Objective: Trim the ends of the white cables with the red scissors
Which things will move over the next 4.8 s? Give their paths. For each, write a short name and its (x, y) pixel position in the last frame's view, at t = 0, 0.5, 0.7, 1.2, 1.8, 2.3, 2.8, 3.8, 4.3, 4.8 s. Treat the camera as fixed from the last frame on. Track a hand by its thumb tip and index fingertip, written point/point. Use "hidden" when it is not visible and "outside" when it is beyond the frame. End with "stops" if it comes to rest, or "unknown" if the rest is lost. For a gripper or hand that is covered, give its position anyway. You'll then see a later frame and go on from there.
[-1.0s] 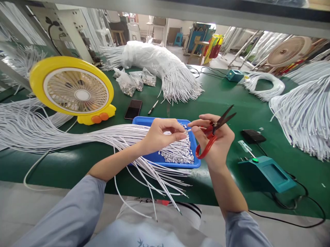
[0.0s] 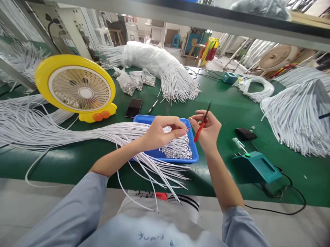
red-handled scissors: (203, 123) (196, 135) (200, 130) (223, 115) (240, 119) (240, 119) (219, 118) (213, 122) (207, 123) (206, 123)
white cable: (185, 130) (183, 139) (188, 159) hidden hidden hidden hidden hidden hidden hidden
white cable: hidden hidden hidden hidden hidden (169, 133) (189, 128) (182, 116) (184, 121) (185, 121)
left hand: (189, 132)/(187, 133) (187, 142)/(188, 141) (195, 166)/(192, 165) (174, 148)/(175, 151) (160, 138)/(163, 141) (166, 137)/(167, 138) (191, 128)/(193, 131) (184, 117)/(184, 119) (189, 119)/(184, 128) (189, 122)/(185, 128)
right hand: (190, 121)/(195, 114) (190, 134)/(192, 130) (194, 128)/(196, 123) (204, 109)/(210, 104) (217, 113)/(223, 107) (218, 112)/(225, 106) (201, 113)/(207, 107) (194, 118)/(201, 110) (187, 122)/(194, 112) (185, 122)/(194, 113)

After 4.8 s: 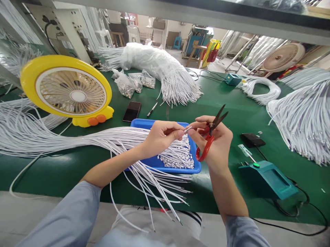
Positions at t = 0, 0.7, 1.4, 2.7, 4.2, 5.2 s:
red-handled scissors: (210, 132) (210, 133) (190, 135) (213, 131) (214, 133) (201, 145)
white cable: (185, 130) (185, 130) (179, 122) (179, 121) (187, 131) (181, 127)
left hand: (189, 131)/(185, 138) (187, 129)/(185, 139) (180, 120)/(180, 129) (179, 122)/(181, 125) (189, 133)/(185, 139) (180, 131)/(185, 131)
right hand: (185, 131)/(195, 120) (187, 131)/(196, 120) (177, 133)/(180, 119) (193, 122)/(195, 115) (190, 129)/(198, 122) (188, 142)/(191, 136)

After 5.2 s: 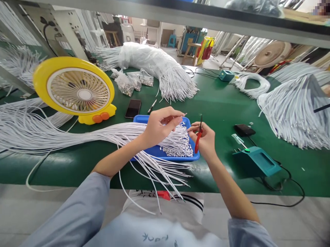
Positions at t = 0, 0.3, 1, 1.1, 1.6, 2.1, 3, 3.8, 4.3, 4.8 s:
red-handled scissors: (199, 134) (196, 143) (226, 116) (227, 117) (244, 117) (213, 118) (203, 117) (189, 122) (189, 122) (204, 117)
white cable: (183, 115) (189, 140) hidden hidden hidden hidden hidden hidden hidden hidden
white cable: hidden hidden hidden hidden (169, 132) (189, 120) (182, 111) (179, 113) (179, 114) (178, 108)
left hand: (182, 119)/(186, 119) (191, 142)/(191, 143) (161, 141)/(158, 144) (156, 138)/(153, 141) (172, 132)/(162, 138) (190, 125)/(190, 124) (183, 115)/(183, 116) (182, 115)/(186, 115) (181, 116)/(185, 116) (181, 111)/(180, 111)
right hand: (188, 132)/(190, 127) (192, 142)/(193, 138) (206, 111)/(212, 104) (206, 112)/(212, 107) (221, 109)/(227, 106) (195, 115)/(201, 109) (188, 116)/(191, 108) (180, 124)/(179, 113) (179, 124)/(178, 113) (189, 114)/(190, 110)

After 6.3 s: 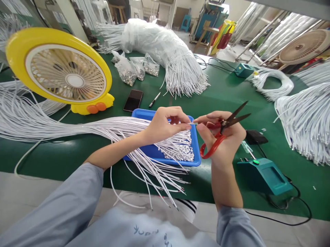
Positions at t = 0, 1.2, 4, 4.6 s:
red-handled scissors: (222, 129) (197, 118) (206, 109) (218, 110)
white cable: (191, 123) (197, 145) hidden hidden
left hand: (196, 128)/(189, 126) (196, 146)/(198, 145) (171, 161)/(168, 166) (202, 157)/(198, 161)
right hand: (196, 124)/(207, 120) (192, 117)/(193, 115) (199, 115)/(199, 111) (207, 108)/(207, 101)

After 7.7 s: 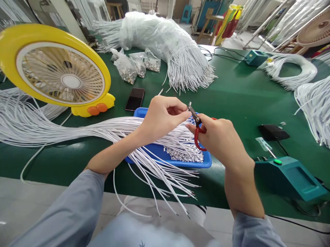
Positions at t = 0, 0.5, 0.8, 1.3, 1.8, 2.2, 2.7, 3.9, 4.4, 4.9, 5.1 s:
red-handled scissors: (198, 124) (200, 124) (223, 121) (226, 124) (204, 118) (204, 119) (198, 118) (223, 121) (248, 123) (248, 127) (235, 126)
white cable: (188, 110) (189, 108) (192, 101) (191, 108) (188, 104) (188, 100) (186, 100) (188, 98) (203, 119) (206, 123) (204, 120)
left hand: (190, 112)/(188, 116) (190, 111)/(189, 114) (193, 106)/(193, 108) (194, 111)/(195, 111) (191, 108)/(192, 106) (189, 105)/(191, 104) (186, 105)/(191, 103) (189, 103)/(189, 105) (203, 123)/(205, 122) (212, 126)/(206, 126) (212, 123)/(203, 121)
right hand: (189, 124)/(196, 128) (190, 124)/(197, 127) (206, 114)/(207, 109) (210, 117)/(205, 104) (196, 116)/(195, 104) (195, 124)/(199, 102) (195, 120)/(196, 101) (212, 122)/(213, 105) (221, 118)/(234, 110) (214, 120)/(235, 114) (208, 121)/(223, 115)

